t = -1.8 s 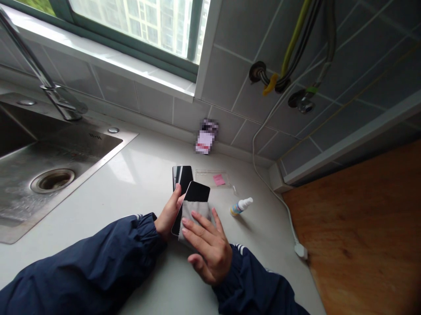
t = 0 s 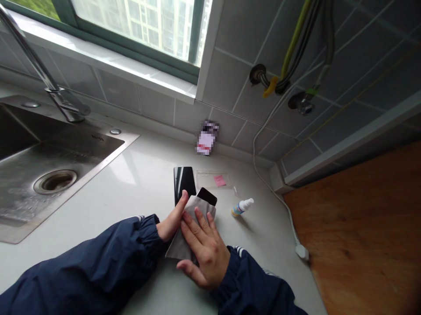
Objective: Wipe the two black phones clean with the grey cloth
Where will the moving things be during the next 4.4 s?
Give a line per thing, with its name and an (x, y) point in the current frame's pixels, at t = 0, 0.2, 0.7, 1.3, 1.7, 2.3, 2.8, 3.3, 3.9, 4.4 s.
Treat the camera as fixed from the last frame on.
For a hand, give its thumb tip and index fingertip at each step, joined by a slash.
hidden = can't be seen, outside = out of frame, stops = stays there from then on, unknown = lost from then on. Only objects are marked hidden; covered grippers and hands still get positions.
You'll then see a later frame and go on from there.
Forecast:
black phone with pale pink edge: (197, 217) (196, 215) (194, 212) (192, 225) (192, 223) (196, 214) (196, 217) (196, 213) (192, 224) (191, 225)
grey cloth: (191, 226) (193, 225) (192, 226) (204, 217) (201, 216) (195, 225) (197, 222) (195, 227) (205, 214) (200, 221)
left hand: (188, 189)/(207, 205) (185, 188)/(204, 203) (182, 187)/(207, 201) (194, 192)/(217, 203) (194, 191)/(216, 204) (190, 188)/(212, 207) (191, 189)/(213, 206) (184, 188)/(210, 203) (191, 191)/(214, 203) (193, 192)/(213, 208)
right hand: (177, 267)/(182, 222) (175, 273)/(178, 227) (174, 285)/(173, 240) (203, 236)/(202, 205) (198, 243)/(197, 209) (186, 263)/(182, 229) (190, 255)/(188, 219) (178, 279)/(174, 242) (207, 230)/(207, 202) (187, 254)/(190, 216)

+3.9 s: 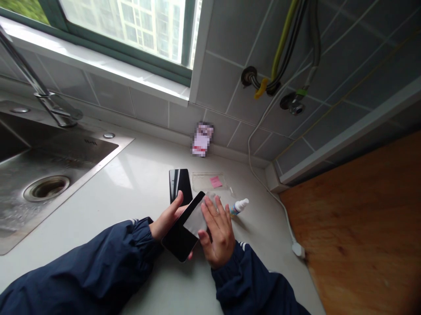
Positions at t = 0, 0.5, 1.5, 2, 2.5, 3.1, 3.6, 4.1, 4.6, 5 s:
black phone with pale pink edge: (187, 227) (187, 228) (188, 232) (189, 234) (191, 211) (185, 211) (189, 197) (208, 178) stops
grey cloth: (201, 216) (195, 223) (190, 221) (199, 218) (190, 221) (189, 223) (195, 241) (193, 255) (193, 257) (194, 260)
right hand: (202, 232)/(203, 204) (182, 257)/(185, 218) (166, 284)/(175, 228) (191, 240)/(203, 202) (165, 279)/(170, 232) (189, 247)/(177, 238) (205, 252)/(195, 248) (200, 251)/(191, 246) (198, 247)/(188, 245) (201, 242)/(193, 240)

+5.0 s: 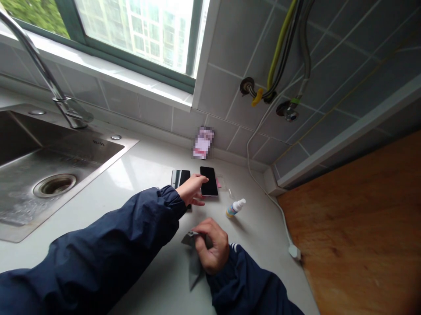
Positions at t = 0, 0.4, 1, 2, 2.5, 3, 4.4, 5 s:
grey cloth: (192, 254) (200, 240) (209, 219) (182, 214) (191, 212) (199, 204) (198, 216) (197, 217)
left hand: (209, 179)/(206, 179) (209, 187)/(206, 182) (203, 217)/(210, 211) (192, 191)/(193, 196) (191, 187)/(192, 185) (192, 197)/(195, 191) (192, 199)/(187, 203) (200, 212)/(201, 202)
right hand: (199, 237)/(192, 235) (210, 226)/(202, 223) (221, 215)/(215, 212) (201, 217)/(199, 208) (206, 215)/(212, 195) (208, 215)/(211, 203) (216, 209)/(218, 215) (203, 218)/(200, 212)

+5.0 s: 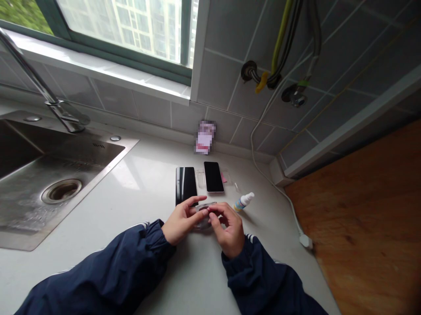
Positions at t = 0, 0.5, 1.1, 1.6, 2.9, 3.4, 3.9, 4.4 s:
larger black phone: (186, 186) (186, 186) (186, 186) (186, 184) (186, 197) (187, 214) stops
grey cloth: (205, 214) (208, 218) (196, 207) (194, 206) (209, 210) (213, 205) (208, 199) (205, 194)
left hand: (208, 209)/(208, 199) (205, 214)/(210, 194) (175, 181)/(172, 174) (183, 187)/(175, 176) (180, 181)/(196, 182) (183, 189)/(205, 200) (188, 191)/(207, 202) (188, 191)/(202, 194)
right hand: (212, 215)/(209, 209) (208, 218)/(212, 220) (200, 198)/(202, 204) (197, 197)/(200, 203) (215, 204)/(215, 209) (217, 200)/(218, 208) (209, 208)/(206, 207) (196, 220)/(200, 194)

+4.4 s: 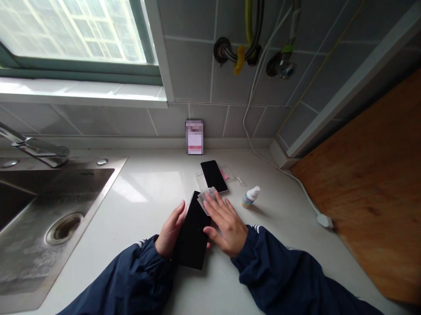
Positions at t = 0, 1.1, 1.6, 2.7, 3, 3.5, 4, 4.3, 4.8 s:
grey cloth: (207, 200) (195, 217) (207, 201) (188, 252) (203, 216) (195, 248) (205, 217) (199, 229) (207, 215)
left hand: (188, 201)/(205, 199) (184, 200)/(206, 199) (187, 202)/(206, 198) (176, 197)/(208, 203) (184, 199)/(205, 202) (182, 200)/(207, 205) (182, 200)/(208, 203) (181, 198)/(208, 199) (178, 199)/(205, 200)
right hand: (204, 231)/(203, 202) (194, 265)/(188, 220) (195, 246)/(194, 209) outside/(179, 274) (209, 262)/(198, 225) outside/(190, 263) (205, 265)/(197, 228) (203, 273)/(193, 238) (206, 260)/(197, 227)

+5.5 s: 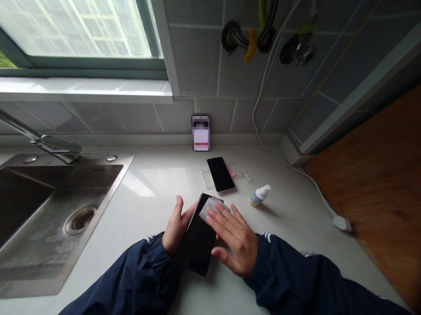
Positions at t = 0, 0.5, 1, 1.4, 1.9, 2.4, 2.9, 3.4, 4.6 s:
grey cloth: (214, 213) (216, 209) (217, 209) (210, 223) (213, 213) (209, 220) (213, 211) (204, 235) (208, 219)
right hand: (213, 257)/(206, 220) (213, 246)/(208, 215) (213, 248)/(207, 218) (210, 267)/(200, 234) (210, 253)/(202, 224) (209, 251)/(200, 227) (211, 242)/(205, 218) (202, 278)/(193, 246) (206, 253)/(198, 226)

